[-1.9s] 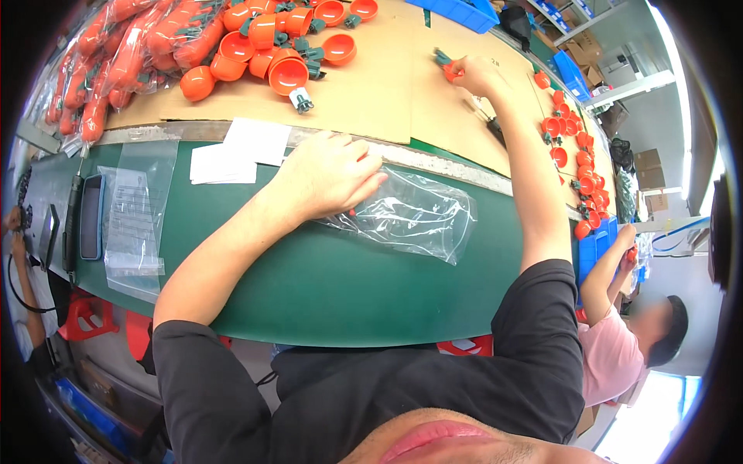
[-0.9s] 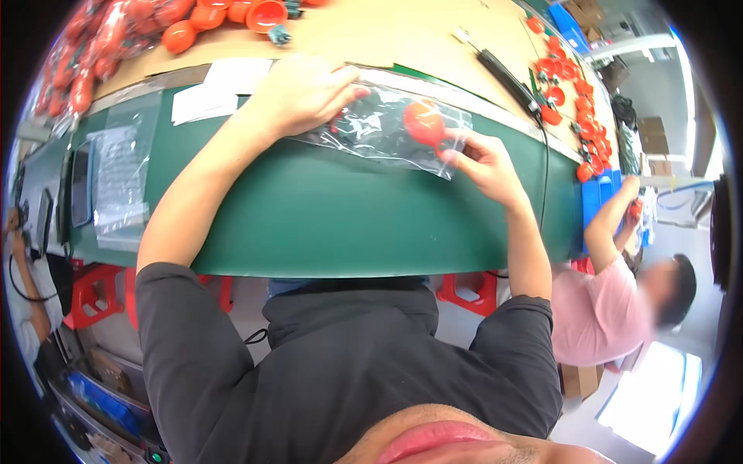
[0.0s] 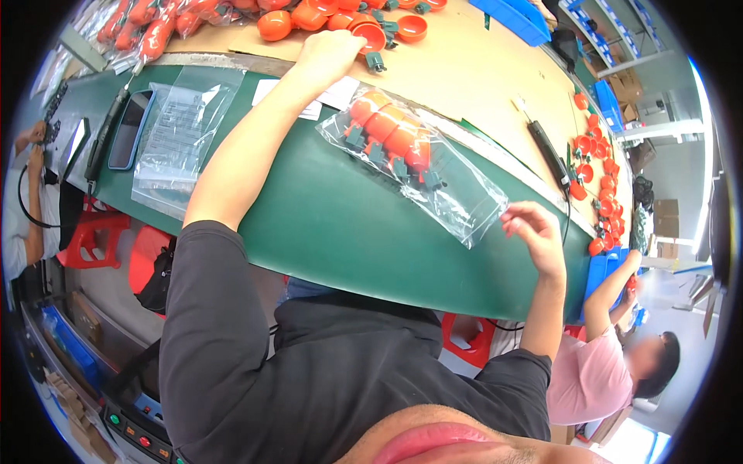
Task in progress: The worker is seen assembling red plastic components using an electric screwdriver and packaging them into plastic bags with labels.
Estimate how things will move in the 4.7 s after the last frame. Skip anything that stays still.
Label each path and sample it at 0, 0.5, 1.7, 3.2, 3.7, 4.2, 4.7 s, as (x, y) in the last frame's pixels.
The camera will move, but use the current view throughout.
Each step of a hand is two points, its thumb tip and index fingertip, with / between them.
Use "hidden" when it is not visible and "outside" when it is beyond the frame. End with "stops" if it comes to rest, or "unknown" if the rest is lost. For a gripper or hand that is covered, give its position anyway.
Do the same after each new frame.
clear zip bag: (412, 160) (412, 160) (402, 162) (409, 167) (412, 176) (403, 168) (403, 168)
red cup with green valve: (369, 38) (506, 133) (437, 165) (441, 165) (438, 170) stops
red cup with green valve: hidden (410, 44) (376, 28) (460, 174) (460, 184) stops
red cup with green valve: (275, 26) (275, 26) (275, 26) (275, 26) (275, 26) (276, 18) (350, 96)
left hand: (353, 51)/(356, 44) (469, 148)/(477, 130) (373, 50)/(365, 31) (384, 106)/(390, 99) (376, 149)/(405, 124) (280, 28)/outside (325, 112)/(355, 85)
right hand: (512, 222)/(507, 209) (495, 194)/(508, 158) (448, 216)/(454, 186) (457, 214)/(466, 188) (451, 231)/(466, 203) (487, 239)/(496, 222) (500, 234)/(522, 207)

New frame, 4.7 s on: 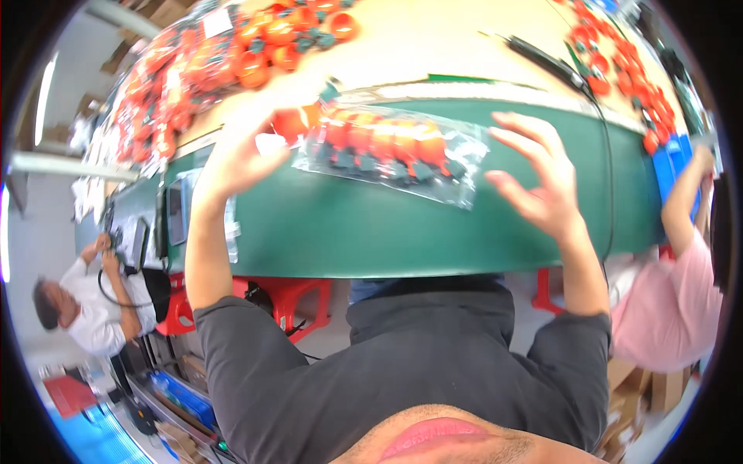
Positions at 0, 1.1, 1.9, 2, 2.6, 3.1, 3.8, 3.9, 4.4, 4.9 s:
clear zip bag: (389, 151) (396, 154) (387, 155) (387, 155) (383, 153) (397, 112) (396, 154) (397, 154) (395, 158) (398, 160)
white paper label: (292, 116) (292, 116) (292, 116) (286, 121) (467, 150) (447, 144) (507, 175) (505, 167) (489, 156) (483, 151)
red cup with green valve: (384, 137) (384, 137) (384, 137) (384, 137) (368, 139) hidden hidden hidden hidden hidden
red cup with green valve: (406, 140) (406, 140) (406, 140) (406, 140) (390, 143) hidden hidden hidden hidden hidden
red cup with green valve: (431, 144) (431, 144) (431, 144) (431, 144) (413, 146) hidden hidden hidden hidden hidden
red cup with green valve: (290, 123) (450, 146) (443, 146) (443, 146) (447, 125) (451, 108) (458, 166) stops
left hand: (284, 144)/(291, 113) (301, 132)/(297, 112) (289, 112)/(289, 93) (276, 106)/(273, 96) (328, 141)/(333, 82) (329, 136)/(329, 95) (444, 190)/(445, 150) (446, 197)/(453, 164) (443, 200)/(454, 180) (444, 211)/(454, 199)
right hand: (495, 171)/(496, 131) (468, 189)/(469, 155) (495, 190)/(494, 163) (504, 181)/(506, 155) (495, 153)/(491, 159) (479, 150)/(482, 149) (530, 180)/(530, 192) (527, 175)/(530, 188) (513, 166)/(512, 182) (509, 158)/(508, 179)

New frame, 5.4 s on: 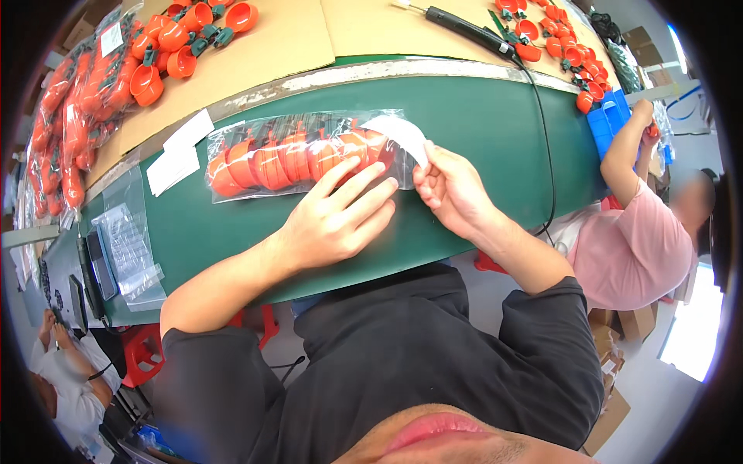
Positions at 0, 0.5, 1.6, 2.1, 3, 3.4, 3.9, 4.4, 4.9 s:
clear zip bag: (311, 154) (313, 151) (312, 152) (316, 152) (355, 120) (354, 104) (353, 105) (346, 127) (343, 139)
white paper label: (401, 132) (384, 131) (358, 135) (365, 116) (367, 91) (355, 78) (350, 87) (362, 117) (367, 139)
left hand: (372, 218)/(383, 206) (377, 220)/(384, 209) (376, 220)/(385, 209) (367, 107)/(360, 88) (320, 9)/(327, 9) outside outside/(297, 4) (345, 37)/(340, 20) (341, 38)/(341, 31)
right hand: (431, 143)/(421, 162) (412, 123)/(419, 137) (392, 122)/(402, 143) (405, 177)/(402, 170) (416, 0)/(398, 14) (431, 9)/(386, 35) (432, 81)/(407, 16) (388, 87)/(393, 50) (373, 107)/(378, 61)

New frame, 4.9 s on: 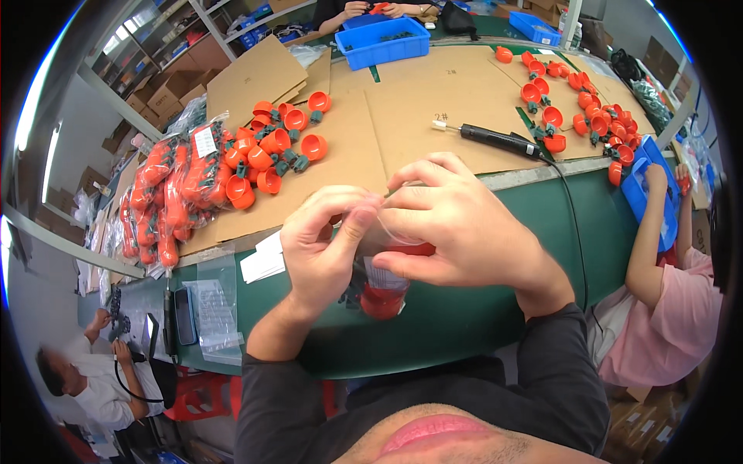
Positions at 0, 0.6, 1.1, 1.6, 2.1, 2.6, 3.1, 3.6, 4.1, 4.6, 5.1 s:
clear zip bag: (387, 264) (404, 247) (416, 246) (413, 245) (424, 256) (417, 236) (415, 209) (410, 216) (415, 214) (418, 218) (407, 218)
white paper label: (388, 275) (404, 261) (417, 261) (420, 257) (431, 270) (426, 253) (422, 222) (411, 233) (415, 231) (425, 232) (412, 236)
left hand: (368, 210)/(369, 204) (363, 207)/(369, 195) (364, 208)/(363, 197) (372, 216)/(367, 203) (397, 232)/(390, 220) (392, 195)/(387, 180) (392, 187)/(386, 168) (388, 186)/(383, 169) (392, 180)/(392, 162) (391, 187)/(393, 171) (381, 188)/(378, 180)
right hand: (389, 256)/(391, 225) (403, 223)/(402, 198) (429, 207)/(433, 200) (437, 208)/(435, 198) (432, 226)/(432, 221) (426, 187)/(430, 180) (430, 177)/(429, 165) (443, 187)/(443, 173) (432, 178)/(439, 168) (432, 182)/(426, 167) (446, 179)/(443, 168)

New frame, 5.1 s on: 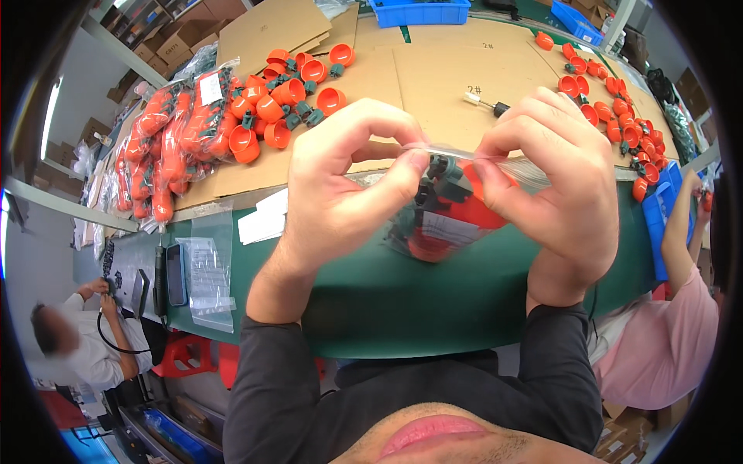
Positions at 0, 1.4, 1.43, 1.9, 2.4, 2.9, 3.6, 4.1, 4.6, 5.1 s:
clear zip bag: (447, 206) (377, 241) (378, 252) (352, 280) (344, 277) (350, 295) (365, 397) (307, 220) (125, 144) (134, 152)
white paper label: (450, 229) (408, 243) (407, 248) hidden hidden hidden hidden (320, 189) (116, 140) hidden
left hand: (420, 164)/(419, 153) (414, 177)/(402, 158) (413, 180)/(400, 161) (403, 208)/(384, 200) (396, 197)/(388, 184) (388, 228)/(373, 216) (348, 361)/(321, 344) (341, 264)/(325, 210) (123, 155)/(124, 153) (133, 180)/(130, 167)
right hand: (497, 167)/(502, 155) (476, 176)/(472, 165) (470, 176)/(466, 165) (445, 186)/(444, 178) (437, 184)/(432, 168) (441, 204)/(450, 192) (496, 312)/(519, 282) (358, 65)/(335, 76) (443, 160)/(434, 143) outside

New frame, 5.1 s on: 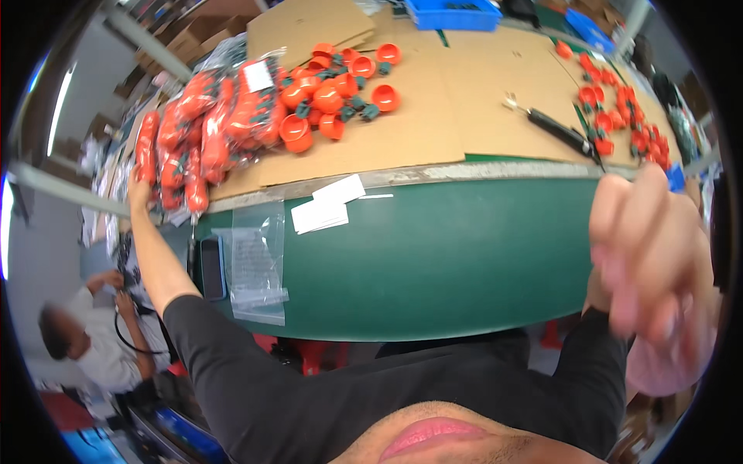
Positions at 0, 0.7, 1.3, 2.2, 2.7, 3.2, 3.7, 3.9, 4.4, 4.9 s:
red cup with green valve: (388, 55) (388, 55) (388, 55) (388, 55) (455, 62) (544, 92) stops
red cup with green valve: (296, 133) (296, 133) (296, 133) (296, 133) (296, 133) (296, 133) (350, 114) (380, 106) (341, 126) (377, 89)
red cup with green valve: (362, 67) (362, 67) (362, 67) (362, 67) (456, 87) (485, 91) stops
red cup with green valve: hidden hidden hidden hidden (430, 77) (459, 81) stops
red cup with green valve: hidden hidden hidden hidden (426, 119) (377, 81) (377, 81) (432, 80) stops
red cup with green valve: hidden hidden hidden hidden (307, 73) (307, 73) (355, 56) (391, 48) (379, 49) (379, 49)
red cup with green valve: hidden hidden hidden hidden hidden (557, 54) (458, 86) (436, 96) (410, 120) (410, 120)
red cup with green valve: hidden hidden hidden hidden hidden (549, 49) (441, 83) (415, 94) (378, 125) (378, 125)
left hand: (145, 176)/(141, 162) (283, 235)/(278, 211) (321, 210)/(292, 169) (329, 52)/(316, 55) (435, 71)/(420, 56) (262, 85)/(280, 73) (375, 64)/(389, 70) (365, 54)/(365, 53) (316, 100)/(303, 99) (299, 55)/(296, 75)
right hand: (643, 348)/(637, 343) (618, 317)/(622, 336) (651, 340)/(635, 349) (635, 157)/(645, 118) (627, 153)/(640, 104) (607, 147)/(613, 110) (589, 130)/(596, 105) (592, 124)/(576, 98) (569, 143)/(557, 121) (574, 134)/(565, 115)

